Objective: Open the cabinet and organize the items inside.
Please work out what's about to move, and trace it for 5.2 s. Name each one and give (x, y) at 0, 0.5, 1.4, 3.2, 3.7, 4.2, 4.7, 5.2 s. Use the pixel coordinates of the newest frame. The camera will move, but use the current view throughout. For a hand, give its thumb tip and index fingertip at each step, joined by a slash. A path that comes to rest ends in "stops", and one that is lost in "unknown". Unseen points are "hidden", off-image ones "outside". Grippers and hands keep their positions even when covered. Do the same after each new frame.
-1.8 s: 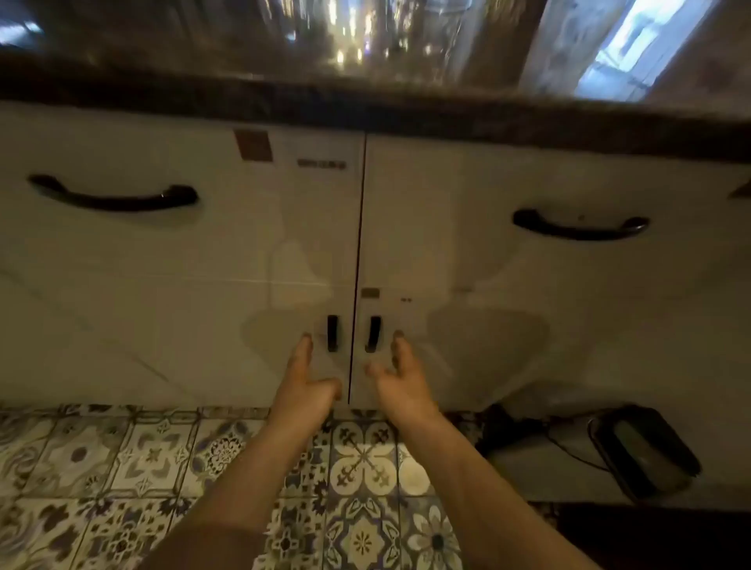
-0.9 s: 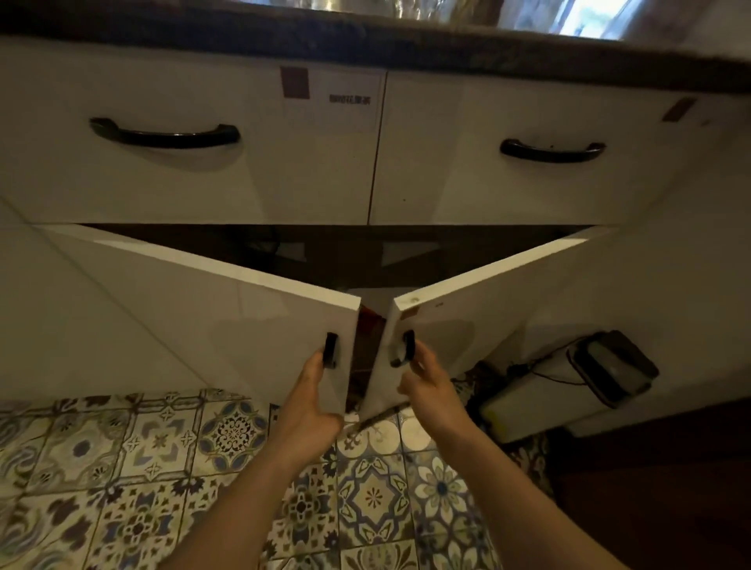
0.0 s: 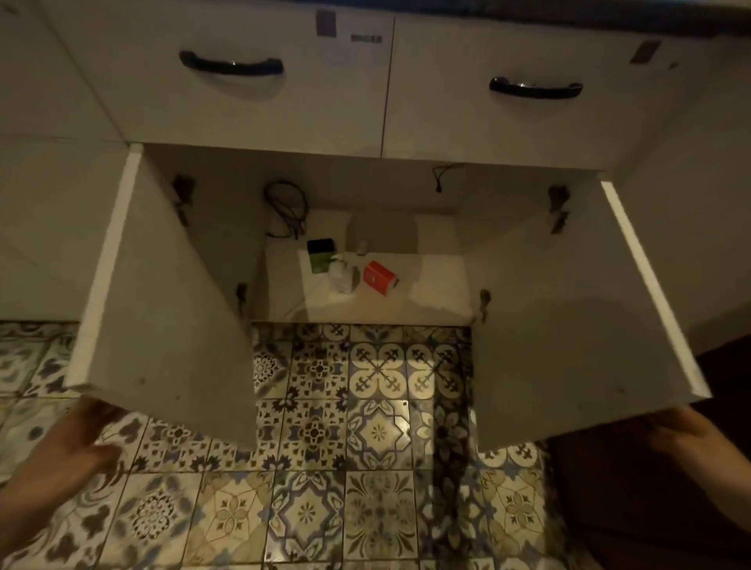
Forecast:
white cabinet door, left-hinged: (174, 300) (128, 315) stops
white cabinet door, right-hinged: (575, 323) (596, 327) (596, 327) hidden hidden hidden hidden hidden
white pump bottle: (340, 275) (340, 275) (340, 275) (278, 248) (276, 243) stops
red box: (380, 277) (380, 277) (380, 277) hidden hidden (297, 268) (264, 266) (266, 266)
left hand: (101, 470)/(118, 393) (258, 475)/(230, 451) (333, 311)/(314, 263) (277, 258)/(272, 234) unknown
right hand: (659, 455)/(639, 404) (458, 466)/(466, 438) (367, 305)/(377, 262) unknown

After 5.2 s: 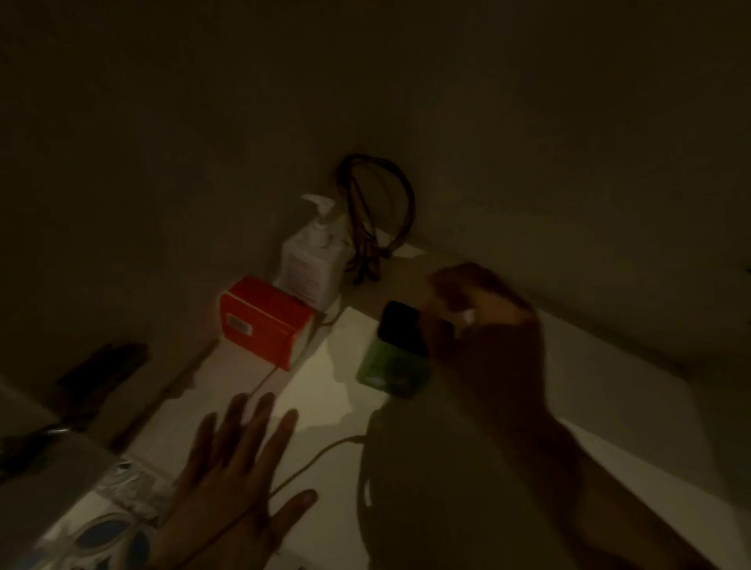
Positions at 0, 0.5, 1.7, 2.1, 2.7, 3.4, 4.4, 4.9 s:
green tin with black lid: (397, 349) (426, 355) (208, 422) (212, 420) (218, 417) (177, 401) stops
small white jar: (498, 368) (499, 369) (226, 338) (209, 329) stops
left hand: (315, 496)/(295, 411) (424, 380)/(452, 298) (204, 394)/(248, 330) unknown
right hand: (427, 298)/(429, 279) (487, 379)/(502, 354) (231, 345)/(210, 326) unknown

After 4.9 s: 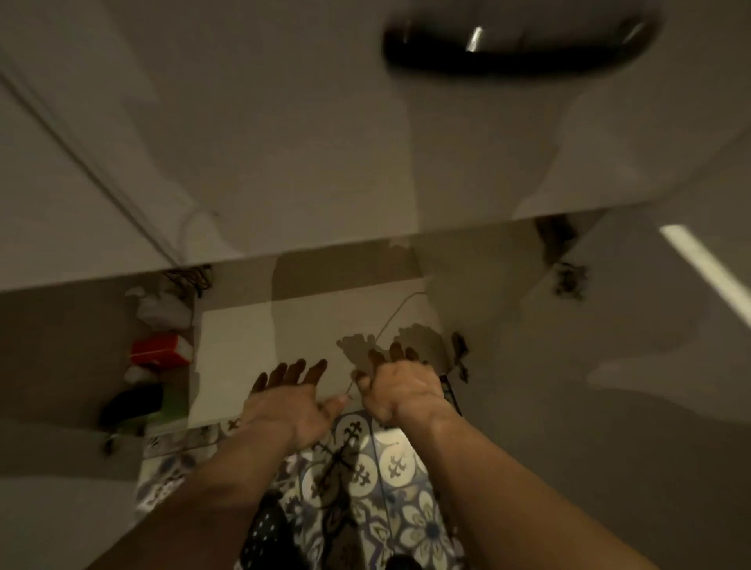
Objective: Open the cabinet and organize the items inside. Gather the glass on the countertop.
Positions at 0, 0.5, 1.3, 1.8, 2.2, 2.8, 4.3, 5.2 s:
left hand: (347, 393)/(325, 355) (170, 513)/(167, 317) unknown
right hand: (359, 375)/(380, 367) (321, 420)/(383, 352) unknown

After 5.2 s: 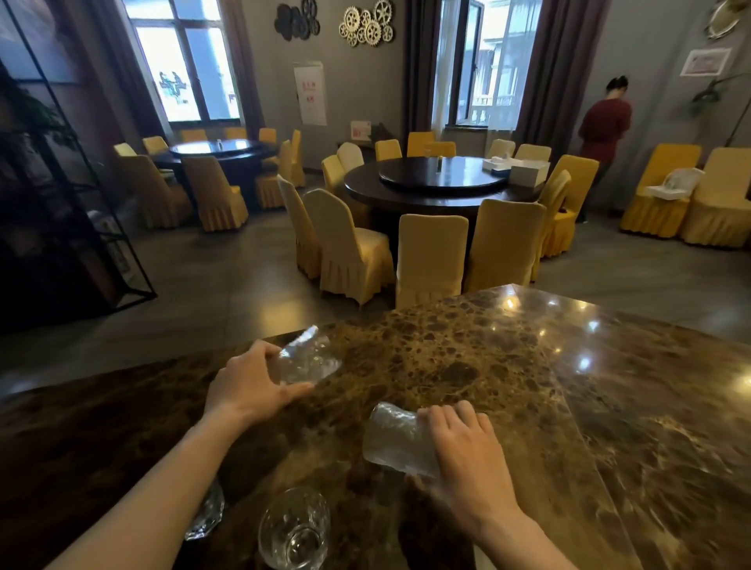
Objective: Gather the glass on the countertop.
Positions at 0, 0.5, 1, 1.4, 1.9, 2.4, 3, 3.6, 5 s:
short clear glass: (204, 508) (204, 508) (204, 508) (204, 508) (138, 515) (125, 522) (182, 477) (194, 475) (178, 482)
short clear glass: (295, 531) (295, 531) (295, 531) (295, 531) (285, 530) (289, 540) outside outside outside
tall textured glass: (305, 357) (327, 378) (343, 393) (342, 395) (342, 395) (342, 395) (342, 395) (342, 395) (322, 435)
tall textured glass: (399, 440) (413, 450) (418, 458) (419, 464) (419, 464) (419, 464) (419, 464) (419, 464) (345, 540)
left hand: (316, 386)/(285, 352) (349, 401)/(325, 361) (364, 422)/(338, 375) (346, 426)/(313, 364) (205, 522)/(208, 425) (201, 527)/(214, 444) (245, 484)/(259, 413) (251, 493)/(262, 413) (331, 446)/(337, 380)
right hand: (404, 475)/(413, 419) (399, 491)/(413, 431) (397, 499)/(416, 441) (391, 520)/(438, 407) outside/(258, 457) outside/(262, 482) outside/(169, 554) outside/(167, 546) outside/(308, 466)

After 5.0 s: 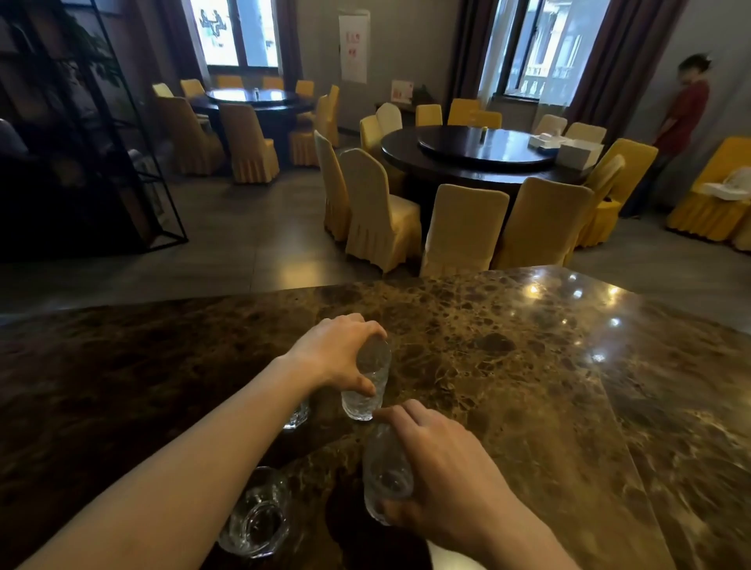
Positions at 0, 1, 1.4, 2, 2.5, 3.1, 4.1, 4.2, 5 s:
short clear glass: (295, 414) (295, 414) (295, 414) (268, 403) (272, 401) (268, 401) (286, 396) (284, 395) (269, 401)
short clear glass: (255, 514) (255, 514) (255, 514) (256, 510) (272, 508) (281, 513) (279, 510) (279, 510) (301, 510)
tall textured glass: (367, 378) (373, 375) (359, 362) (359, 362) (359, 362) (359, 362) (368, 380) (368, 380) (375, 363)
tall textured glass: (387, 472) (369, 476) (376, 484) stops
left hand: (378, 389)/(387, 330) (389, 385)/(389, 323) (298, 411)/(285, 350) (291, 548)/(254, 416) (289, 553)/(274, 442) (304, 553)/(275, 423) (291, 413)/(281, 346) (292, 413)/(281, 343) (315, 544)/(291, 422)
right hand: (374, 501)/(365, 400) (355, 508)/(345, 408) (346, 415)/(344, 356) (286, 419)/(242, 364) (289, 409)/(254, 366) (281, 407)/(248, 349) (369, 391)/(366, 328) (368, 392)/(367, 326) (290, 413)/(245, 365)

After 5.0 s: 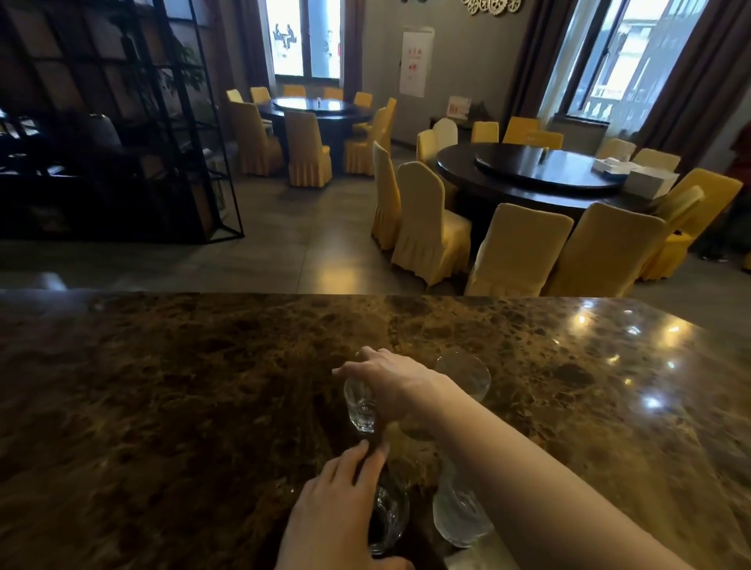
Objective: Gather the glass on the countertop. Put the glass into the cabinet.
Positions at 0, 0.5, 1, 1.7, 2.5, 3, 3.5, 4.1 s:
short clear glass: (360, 403) (357, 406) (367, 462) outside outside outside outside outside
short clear glass: (388, 515) (392, 508) (305, 560) outside outside outside outside outside
left hand: (417, 552)/(391, 427) (406, 549)/(400, 451) outside/(318, 498) outside outside outside outside outside/(315, 561)
right hand: (378, 418)/(337, 365) (371, 415)/(339, 372) (381, 478)/(346, 379) outside unknown

